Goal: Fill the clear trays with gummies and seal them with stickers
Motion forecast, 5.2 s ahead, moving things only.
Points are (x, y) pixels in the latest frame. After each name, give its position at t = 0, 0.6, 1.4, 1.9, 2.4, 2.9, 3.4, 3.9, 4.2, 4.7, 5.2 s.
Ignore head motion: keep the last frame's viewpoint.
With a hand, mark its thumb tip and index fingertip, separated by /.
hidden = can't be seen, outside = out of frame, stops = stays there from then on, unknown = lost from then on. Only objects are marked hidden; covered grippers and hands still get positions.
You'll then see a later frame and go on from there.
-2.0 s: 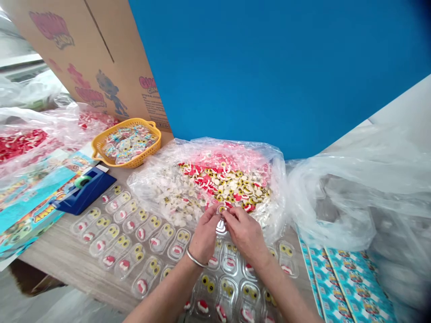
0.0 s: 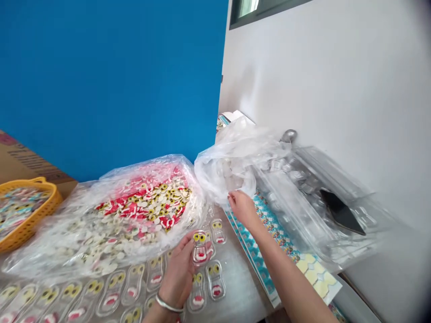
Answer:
clear tray with gummies: (200, 247) (199, 238) (218, 268) (230, 286) (235, 292) (235, 283) (238, 274) (236, 277) stops
left hand: (198, 238)/(197, 233) (196, 233)/(195, 228) (221, 251)/(218, 241) (230, 264)/(231, 253) (236, 271)/(231, 253) (234, 271)/(229, 248) (201, 265)/(202, 252) (198, 287)/(204, 273) (192, 283)/(198, 270) (190, 280)/(195, 269) (187, 279)/(193, 269)
right hand: (231, 198)/(228, 199) (241, 183)/(240, 184) (222, 270)/(221, 273) (229, 268)/(229, 268) (237, 269)/(238, 262) (233, 270)/(234, 268) (240, 264)/(240, 263) (231, 247)/(227, 242) (225, 238)/(219, 229) (221, 239)/(215, 228) (224, 243)/(219, 235)

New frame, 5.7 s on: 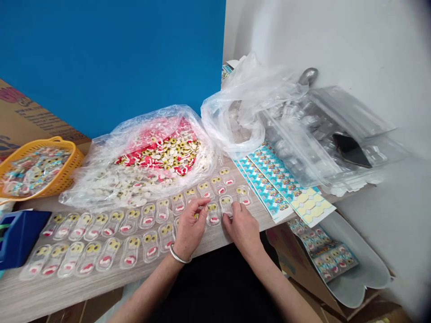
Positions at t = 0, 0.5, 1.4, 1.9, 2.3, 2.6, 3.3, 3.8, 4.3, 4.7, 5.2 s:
clear plastic tray lid: hidden hidden hidden (225, 213) (227, 221) (227, 222) (220, 218) (223, 228) (223, 227) (220, 224) (220, 225)
left hand: (207, 208)/(211, 202) (208, 209)/(212, 203) (214, 207)/(216, 200) (229, 210)/(226, 211) (229, 213)/(225, 214) (229, 214)/(225, 217) (225, 219)/(220, 220) (219, 230)/(221, 232) (218, 226)/(220, 230) (213, 216)/(214, 203) (219, 217)/(220, 210)
right hand: (228, 214)/(231, 211) (234, 208)/(233, 202) (230, 208)/(235, 199) (228, 212)/(225, 207) (228, 215)/(224, 211) (228, 217)/(224, 213) (222, 223)/(222, 214) (222, 226)/(217, 227) (225, 226)/(215, 222) (223, 222)/(221, 222) (222, 226)/(224, 230)

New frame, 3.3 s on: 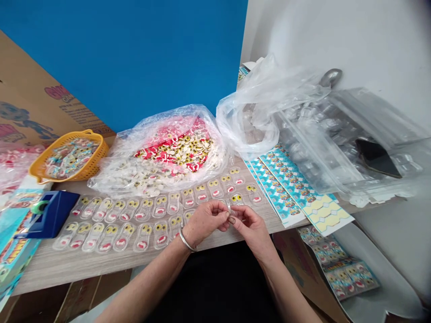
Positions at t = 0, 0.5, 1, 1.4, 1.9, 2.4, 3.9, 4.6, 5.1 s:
clear plastic tray lid: (229, 214) (231, 224) (231, 223) (229, 219) (228, 221) (228, 211) hidden hidden hidden
left hand: (234, 215)/(229, 216) (227, 225)/(228, 228) (226, 222)/(228, 226) (223, 211)/(224, 199) (228, 212)/(229, 207) (230, 209)/(229, 195) (224, 208)/(228, 200) (240, 215)/(245, 206) (245, 216)/(248, 207)
right hand: (230, 219)/(231, 210) (231, 222)/(225, 223) (233, 223)/(224, 217) (232, 218)/(230, 217) (230, 221)/(232, 226) (236, 206)/(233, 194) (250, 203)/(243, 199) (248, 212)/(246, 207) (250, 213)/(248, 209)

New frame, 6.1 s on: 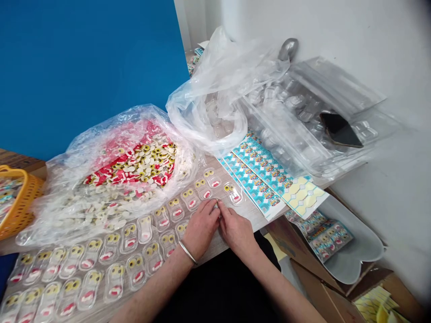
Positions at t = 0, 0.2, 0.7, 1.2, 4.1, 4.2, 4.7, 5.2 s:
clear tray with gummies: (232, 193) (232, 193) (232, 191) (229, 189) (221, 199) stops
partly used blue sticker sheet: (279, 176) (279, 176) (279, 176) (279, 176) (278, 181) (272, 185) (281, 163) (282, 171)
left hand: (219, 220)/(223, 211) (218, 220)/(222, 212) (222, 223)/(224, 212) (222, 217)/(224, 208) (223, 282)/(220, 292) (254, 242)/(249, 250) (264, 242)/(253, 234) unknown
right hand: (222, 218)/(219, 202) (222, 218)/(219, 202) (235, 201)/(241, 193) (233, 202)/(232, 192) (303, 217)/(296, 212) (284, 225)/(281, 224) (333, 175)/(323, 177) (343, 172)/(333, 169)

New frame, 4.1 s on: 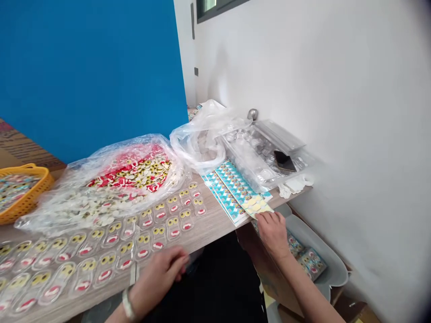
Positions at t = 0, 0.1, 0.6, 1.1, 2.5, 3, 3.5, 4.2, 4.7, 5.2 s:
partly used blue sticker sheet: (242, 191) (237, 193) (248, 181) (248, 187) (248, 187) (248, 187) (248, 187) (236, 200) (231, 205) (232, 205)
white paper scrap: hidden hidden (288, 187) (288, 185) (222, 217) (229, 219) (283, 187) hidden hidden hidden
left hand: (188, 257)/(184, 270) (216, 228)/(213, 238) (225, 231)/(221, 233) unknown
right hand: (259, 220)/(256, 218) (244, 225)/(243, 225) (283, 192)/(279, 194) (291, 190)/(286, 189) (226, 217)/(220, 215) (237, 221)/(234, 218) (285, 185)/(286, 185) (242, 231)/(242, 245) (226, 219)/(223, 218) (226, 219)/(222, 218)

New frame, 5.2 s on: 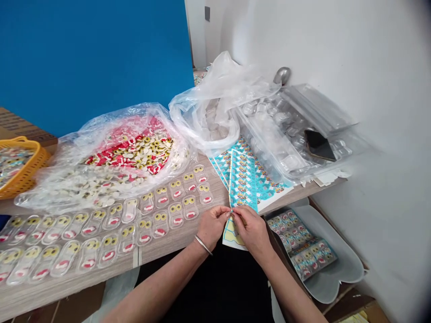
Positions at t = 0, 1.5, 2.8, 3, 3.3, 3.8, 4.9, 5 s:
clear tray with gummies: (205, 194) (205, 194) (205, 194) (205, 194) (205, 195) (210, 202) (226, 229) (224, 227)
partly used blue sticker sheet: (242, 196) (246, 196) (262, 206) stops
blue sealing sticker: hidden (241, 210) (206, 202) (204, 196) (204, 192) (209, 198) (225, 225) (222, 225)
left hand: (233, 214)/(234, 214) (234, 216)/(240, 213) (198, 201)/(198, 205) (195, 197)/(195, 191) (197, 193)/(198, 196) (203, 204)/(206, 207) (215, 226)/(209, 211) (217, 223)/(214, 215)
right hand: (235, 214)/(230, 213) (242, 208)/(243, 212) (212, 199)/(211, 197) (209, 192)/(210, 192) (209, 188)/(208, 186) (217, 199)/(214, 197) (229, 227)/(236, 220) (228, 226)/(235, 218)

